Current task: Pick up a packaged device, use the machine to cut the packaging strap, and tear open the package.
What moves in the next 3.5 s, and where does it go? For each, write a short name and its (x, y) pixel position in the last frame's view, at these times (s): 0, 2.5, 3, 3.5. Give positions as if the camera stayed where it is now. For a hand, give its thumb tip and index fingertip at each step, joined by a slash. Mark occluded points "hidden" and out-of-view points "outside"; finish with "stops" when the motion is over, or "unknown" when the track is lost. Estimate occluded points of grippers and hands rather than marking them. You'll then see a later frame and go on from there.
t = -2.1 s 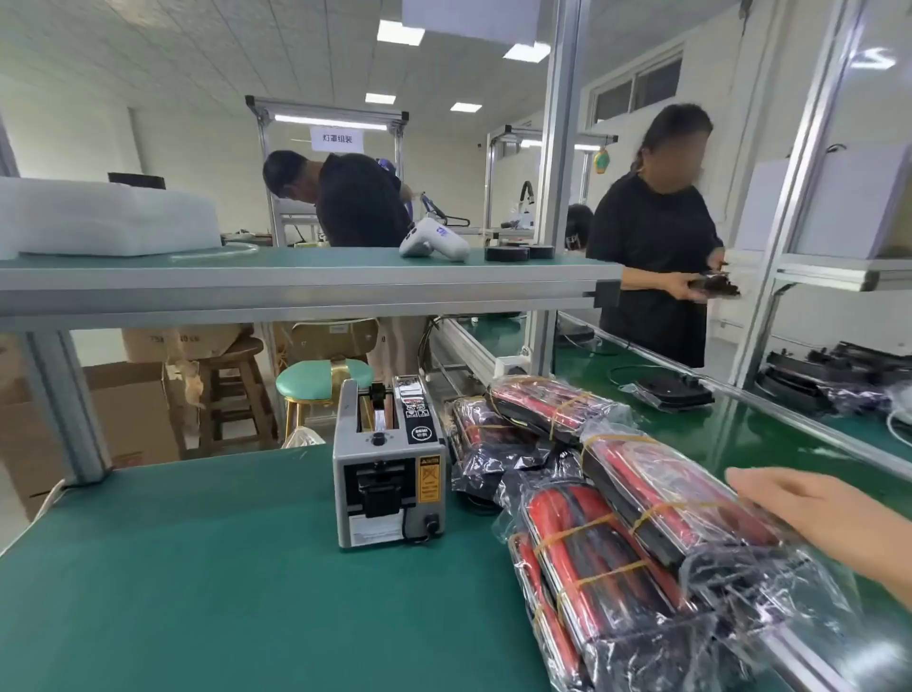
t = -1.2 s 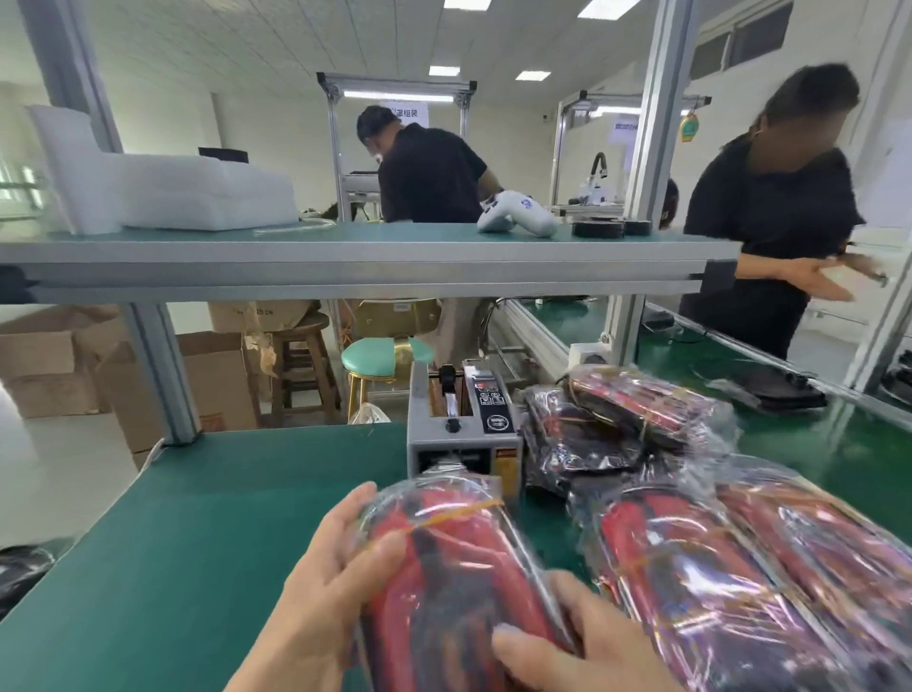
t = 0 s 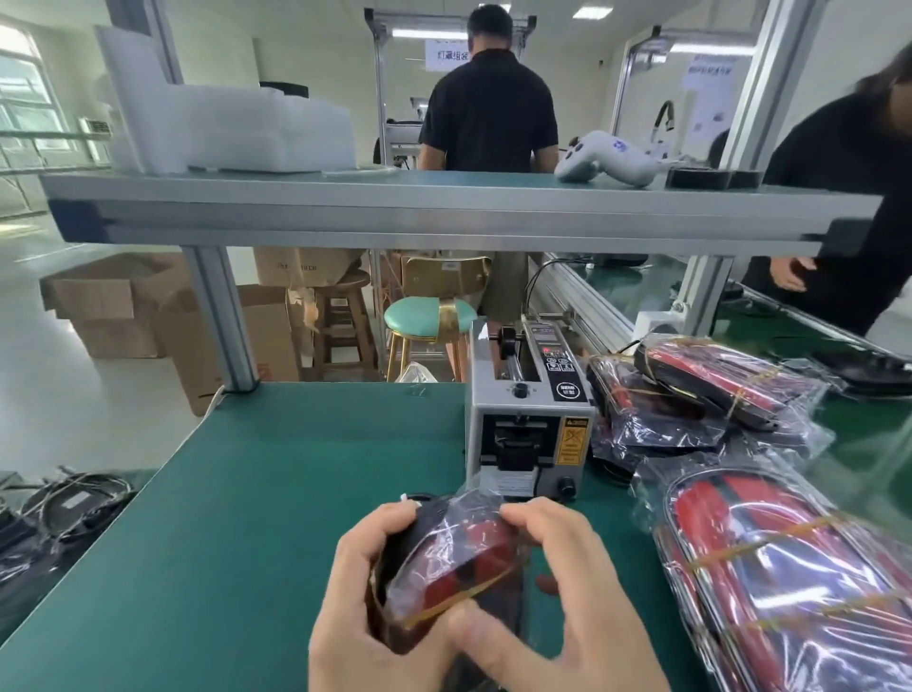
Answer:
red and black device in clear plastic with rubber bands: (449, 585) (425, 591) stops
left hand: (494, 634)/(447, 531) (443, 633)/(412, 536) unknown
right hand: (448, 657)/(477, 514) (542, 450)/(539, 442) (522, 433)/(530, 438) (532, 436)/(559, 456)

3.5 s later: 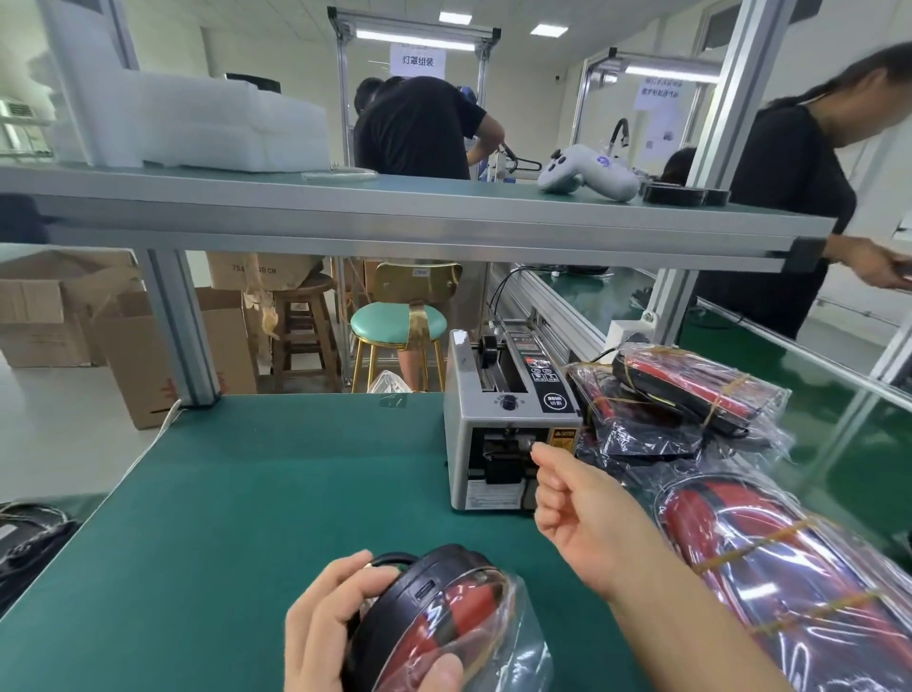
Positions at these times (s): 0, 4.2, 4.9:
red and black device in clear plastic with rubber bands: (442, 631) (474, 689) (485, 686)
small piece of black tape: (524, 447) (507, 627) (510, 629)
left hand: (491, 628)/(456, 610) outside/(485, 649) outside/(544, 650)
right hand: (528, 450)/(558, 471) (486, 622)/(502, 660) (508, 647)/(525, 675)

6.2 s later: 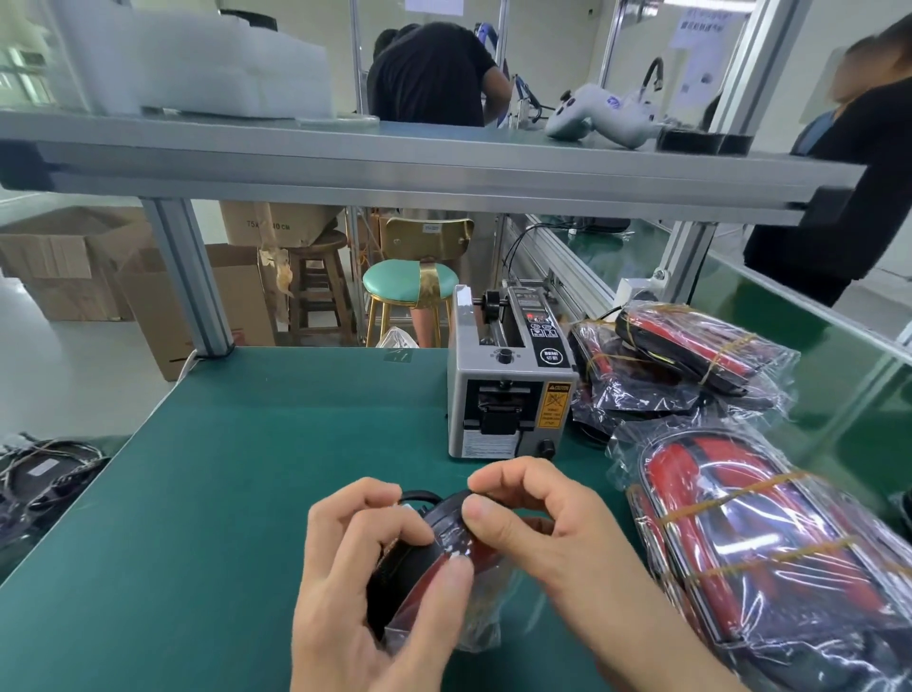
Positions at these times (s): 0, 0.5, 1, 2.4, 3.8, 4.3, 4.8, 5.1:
left hand: (478, 574)/(456, 541) (491, 607)/(454, 499) (499, 596)/(471, 512) (390, 564)/(400, 568) (433, 602)/(419, 546) unknown
right hand: (453, 513)/(460, 484) (463, 563)/(452, 492) (446, 525)/(463, 543) (453, 605)/(455, 522) (481, 548)/(475, 594) (561, 431)/(558, 426) (509, 400)/(518, 406) (505, 404)/(525, 409)

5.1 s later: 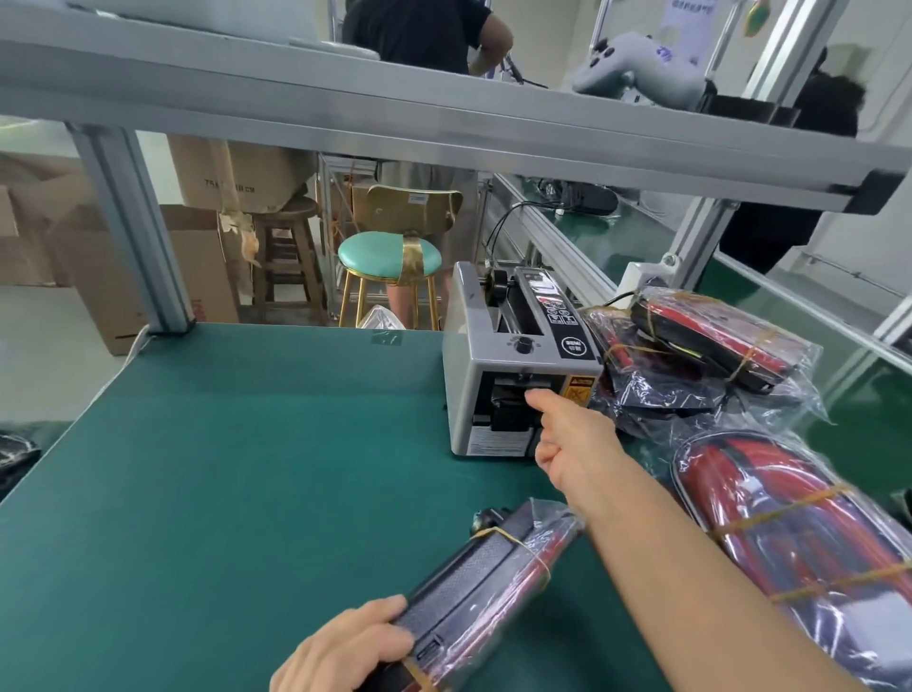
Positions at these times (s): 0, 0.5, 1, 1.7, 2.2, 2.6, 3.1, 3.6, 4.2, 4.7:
red and black device in clear plastic with rubber bands: (473, 602) (442, 628) (445, 673) (452, 615) (433, 647) (438, 649) (447, 646) (449, 642) stops
small piece of black tape: (520, 395) (497, 541) (471, 625) (496, 626) (450, 601) (451, 638) (446, 654) stops
left hand: (438, 677)/(448, 643) outside/(434, 643) outside/(438, 679) outside/(463, 689) outside/(436, 653) outside/(430, 670) outside/(437, 672) outside/(433, 666) outside/(436, 673) outside/(438, 676)
right hand: (518, 398)/(542, 405) (522, 553)/(501, 568) (485, 635)/(479, 631) (505, 615)/(507, 636) (455, 593)/(454, 612) (462, 637)/(452, 646) (454, 652)/(449, 677) (453, 657)/(452, 677) (449, 656)/(448, 670) (442, 659)/(446, 670)

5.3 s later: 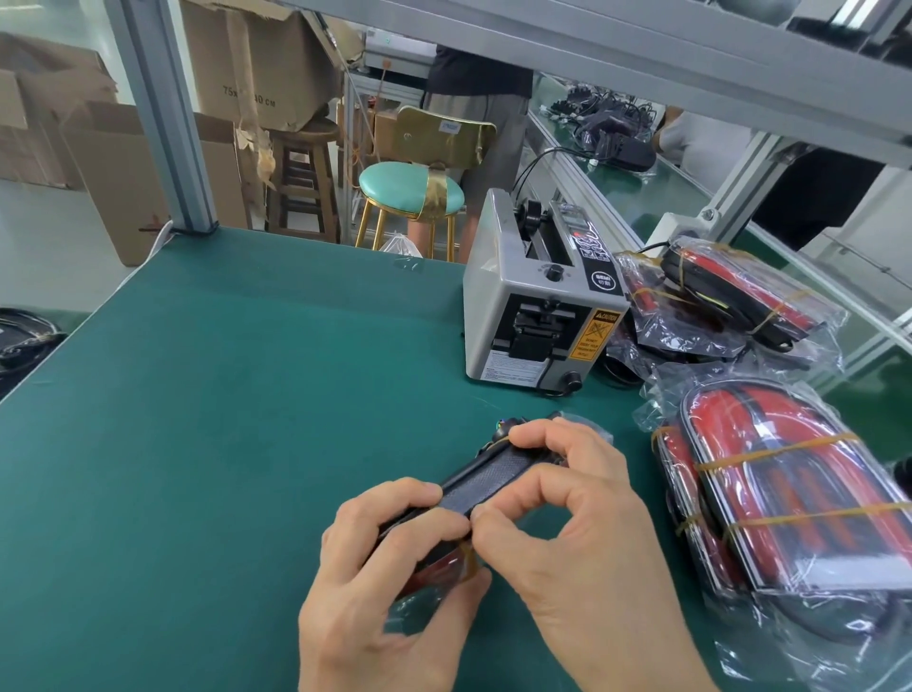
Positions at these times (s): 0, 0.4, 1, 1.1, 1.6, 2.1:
left hand: (497, 554)/(490, 538) (490, 547)/(470, 533) (452, 543)/(443, 493) (507, 524)/(484, 484) (542, 516)/(539, 452) (556, 551)/(568, 492)
right hand: (460, 531)/(477, 549) (469, 506)/(501, 482) (565, 468)/(542, 455) (547, 460)/(547, 454) (542, 433)/(541, 459) (606, 503)/(589, 506)

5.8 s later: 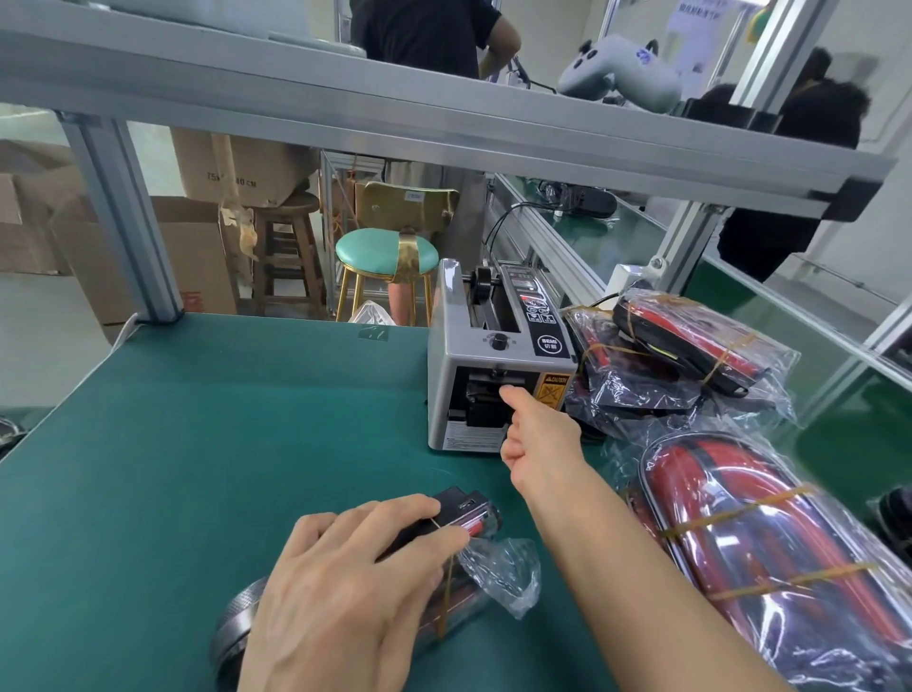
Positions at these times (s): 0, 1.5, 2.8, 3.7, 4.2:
small piece of black tape: hidden hidden hidden (498, 391) (524, 423)
left hand: (443, 548)/(461, 552) (439, 568)/(476, 552) (445, 569)/(481, 556) stops
right hand: (495, 394)/(521, 408) (499, 396)/(526, 413) (524, 435)/(524, 457) (495, 391)/(504, 399) (526, 430)/(524, 444)

